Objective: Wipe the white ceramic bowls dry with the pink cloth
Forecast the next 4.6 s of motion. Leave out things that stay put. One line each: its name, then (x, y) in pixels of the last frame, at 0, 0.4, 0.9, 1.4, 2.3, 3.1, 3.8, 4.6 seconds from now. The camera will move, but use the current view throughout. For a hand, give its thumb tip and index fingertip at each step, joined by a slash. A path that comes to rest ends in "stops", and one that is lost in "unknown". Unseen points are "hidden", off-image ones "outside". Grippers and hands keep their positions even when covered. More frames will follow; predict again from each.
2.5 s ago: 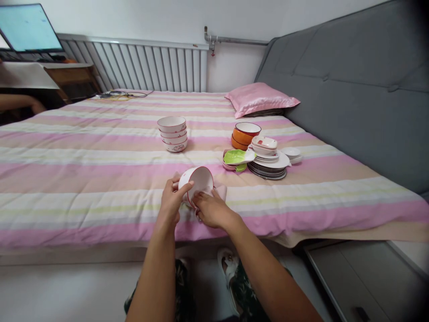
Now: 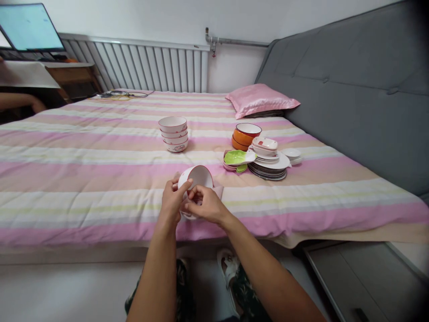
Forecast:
left hand: (193, 179)/(183, 179) (193, 179)/(183, 179) (192, 180)/(183, 179) (192, 179)/(184, 180) (199, 187)/(184, 175) (182, 190)/(179, 183) (186, 196)/(182, 204) (187, 196)/(182, 204)
right hand: (185, 205)/(189, 201) (187, 203)/(191, 200) (188, 205)/(189, 202) (193, 207)/(190, 210) (197, 204)/(192, 201) stops

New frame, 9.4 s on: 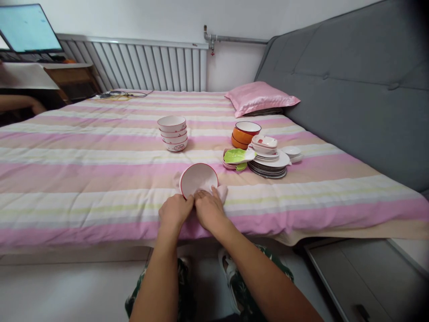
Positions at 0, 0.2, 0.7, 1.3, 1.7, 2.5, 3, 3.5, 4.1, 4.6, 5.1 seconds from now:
left hand: (190, 196)/(184, 204) (184, 193)/(182, 201) (188, 194)/(183, 203) (189, 195)/(184, 203) (189, 191)/(183, 203) (187, 194)/(184, 201) (184, 190)/(182, 199) (186, 193)/(183, 201) (184, 190)/(181, 199) (186, 185)/(184, 186) (192, 177)/(192, 174)

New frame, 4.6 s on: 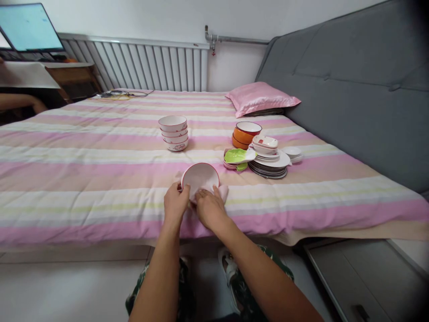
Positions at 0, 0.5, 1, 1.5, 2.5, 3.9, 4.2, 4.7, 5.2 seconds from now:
white ceramic bowl with red rim: (200, 182) (200, 182) (197, 183) (195, 182) (189, 184) (203, 187) (202, 186) (196, 185) (198, 186)
pink cloth: (221, 192) (220, 192) (221, 192) (214, 191) (226, 180) (221, 184) (221, 184) (211, 187) (213, 184)
left hand: (187, 184)/(185, 185) (193, 177)/(192, 173) (192, 177)/(184, 176) (189, 176)/(180, 178) (186, 180)/(176, 171) (208, 192)/(199, 175) (206, 191)/(197, 175) (202, 187)/(190, 175) (203, 190)/(194, 174)
right hand: (197, 201)/(195, 196) (198, 202)/(195, 194) (201, 205)/(193, 204) (212, 186)/(206, 184) (243, 163)/(239, 159) (223, 164)/(217, 163) (228, 162)/(224, 164) (217, 179)/(212, 170) (223, 170)/(220, 169)

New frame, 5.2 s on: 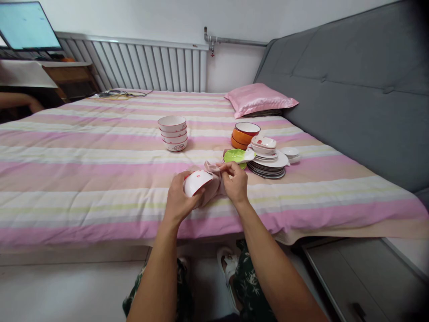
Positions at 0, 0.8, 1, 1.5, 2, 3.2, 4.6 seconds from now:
pink cloth: (212, 183) (210, 189) (208, 190) (207, 181) (203, 188) stops
left hand: (203, 189)/(194, 174) (201, 188)/(192, 174) (200, 187)/(192, 175) (198, 185)/(190, 175) (195, 191)/(191, 175) (194, 184)/(185, 177) (197, 188)/(189, 179)
right hand: (223, 170)/(219, 169) (219, 180)/(209, 168) (215, 179)/(209, 172) (210, 177)/(207, 177) (205, 181)/(200, 178) (215, 177)/(215, 179) (210, 186)/(200, 170)

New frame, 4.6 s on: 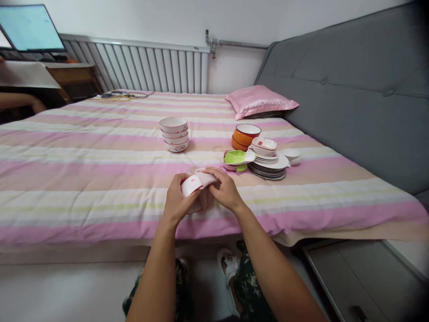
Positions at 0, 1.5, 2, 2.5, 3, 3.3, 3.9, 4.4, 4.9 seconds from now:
white ceramic bowl with red rim: (195, 187) (200, 188) (200, 187) (199, 187) (199, 186) (201, 183) (205, 181) (199, 184) (200, 183)
left hand: (199, 188)/(191, 179) (205, 190)/(196, 180) (204, 187)/(194, 179) (202, 185)/(192, 179) (204, 184)/(192, 178) (203, 182)/(190, 176) (200, 183)/(196, 173) (188, 191)/(193, 174) (186, 190)/(191, 174)
right hand: (212, 186)/(201, 171) (212, 188)/(198, 174) (211, 185)/(198, 173) (209, 183)/(199, 173) (209, 180)/(201, 172) (209, 178)/(205, 173) (216, 179)/(210, 168) (212, 184)/(199, 170) (213, 183)/(201, 168)

